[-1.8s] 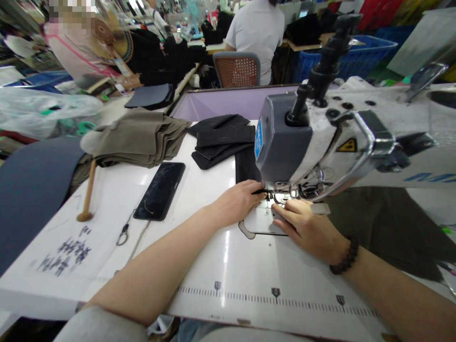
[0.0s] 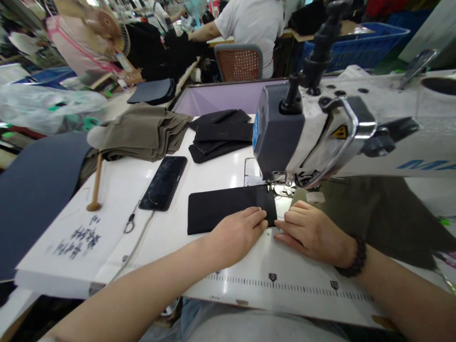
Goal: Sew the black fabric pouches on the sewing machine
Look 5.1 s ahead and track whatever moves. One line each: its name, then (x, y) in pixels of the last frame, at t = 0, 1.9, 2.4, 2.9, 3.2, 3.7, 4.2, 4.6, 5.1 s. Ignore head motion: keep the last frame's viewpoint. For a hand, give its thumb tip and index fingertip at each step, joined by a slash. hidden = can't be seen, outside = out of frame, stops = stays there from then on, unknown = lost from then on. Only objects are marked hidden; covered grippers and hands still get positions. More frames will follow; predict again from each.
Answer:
black fabric pouch: (231, 208) (223, 199) (241, 212) (249, 192) (251, 179) stops
left hand: (261, 232)/(267, 224) (223, 211)/(243, 198) (204, 213)/(204, 190) (263, 221)/(262, 204) (261, 205)/(263, 193) (263, 206)/(265, 190) (262, 205)/(266, 190) (262, 204)/(265, 191) (263, 208)/(265, 208)

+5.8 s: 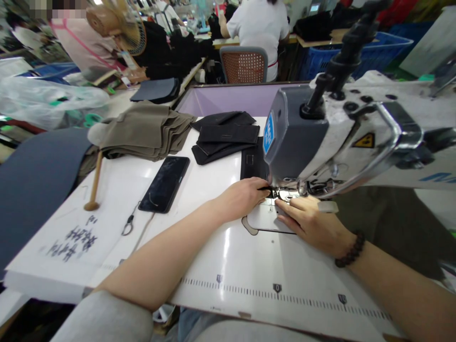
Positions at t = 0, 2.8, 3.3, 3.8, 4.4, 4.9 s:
black fabric pouch: (254, 167) (235, 211) (236, 213) (236, 212) (235, 211) (234, 204)
left hand: (269, 199)/(270, 196) (275, 225)/(269, 211) (276, 225)/(269, 211) (275, 226)/(269, 211) (274, 227)/(269, 220) (272, 232)/(266, 233)

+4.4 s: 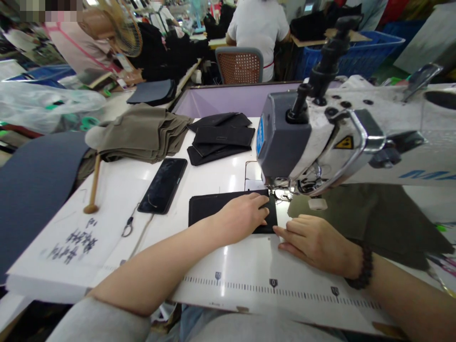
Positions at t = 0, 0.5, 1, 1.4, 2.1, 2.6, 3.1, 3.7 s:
black fabric pouch: (232, 211) (230, 204) (230, 189) (230, 182) (224, 182) (222, 163) stops
black fabric pouch with olive reverse side: (370, 217) (370, 217) (370, 217) (370, 217) (370, 217) (370, 217) (359, 206) (371, 212)
left hand: (269, 225)/(265, 219) (267, 230)/(262, 231) (262, 213)/(263, 210) (261, 202)/(265, 197) (259, 200)/(260, 198) (243, 186)/(247, 179) (261, 260)/(268, 250) (284, 282)/(300, 266)
right hand: (281, 245)/(276, 233) (280, 239)/(275, 228) (276, 220)/(273, 209) (276, 216)/(271, 203) (278, 220)/(272, 205) (287, 224)/(279, 208) (346, 228)/(343, 232) (423, 242)/(404, 230)

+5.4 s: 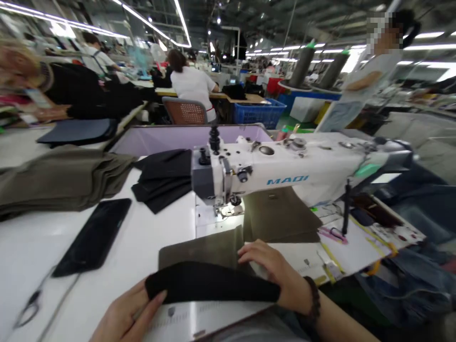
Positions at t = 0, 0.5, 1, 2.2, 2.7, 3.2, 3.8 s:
black fabric pouch with olive reverse side: (210, 271) (204, 276) (189, 256) (193, 249) (192, 247) (193, 244) (195, 243)
left hand: (162, 296)/(168, 292) (155, 294)/(165, 304) (160, 285)/(169, 283) (163, 267)/(170, 254) (162, 264)/(168, 253) stops
right hand: (246, 280)/(239, 268) (275, 307)/(253, 271) (247, 261)/(240, 258) (236, 248)/(234, 238) (236, 245)/(234, 237) (237, 244)/(234, 236) (236, 240)/(232, 235)

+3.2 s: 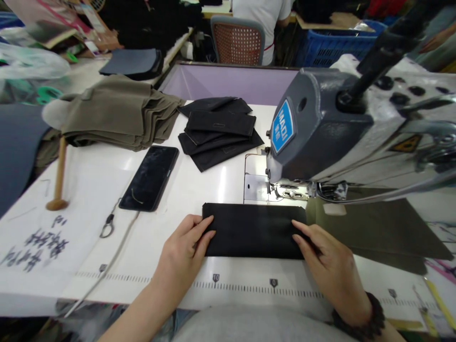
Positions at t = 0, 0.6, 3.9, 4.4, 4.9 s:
black fabric pouch with olive reverse side: (254, 230) (253, 230) hidden (251, 208) (258, 193)

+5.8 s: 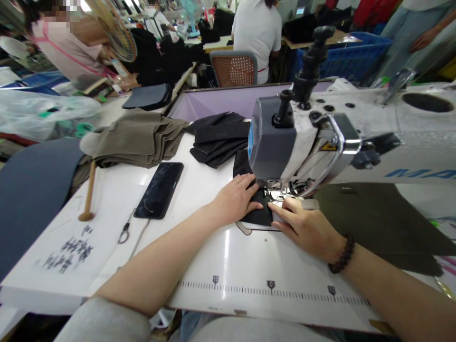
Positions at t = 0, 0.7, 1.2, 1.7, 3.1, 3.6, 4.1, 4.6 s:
black fabric pouch with olive reverse side: (252, 191) (251, 187) (250, 186) (247, 180) (242, 169) (233, 192) (228, 215) (228, 198)
left hand: (264, 206)/(261, 187) (263, 203)/(261, 186) (264, 220)/(263, 216) (262, 213)/(264, 210) (260, 203)/(260, 199) (267, 227)/(261, 214) (263, 237)/(267, 229) (258, 218)/(264, 209)
right hand: (276, 221)/(270, 206) (275, 219)/(270, 204) (276, 230)/(271, 221) (273, 222)/(270, 211) (273, 218)/(269, 204) (276, 220)/(272, 211) (276, 239)/(275, 234) (272, 223)/(270, 211)

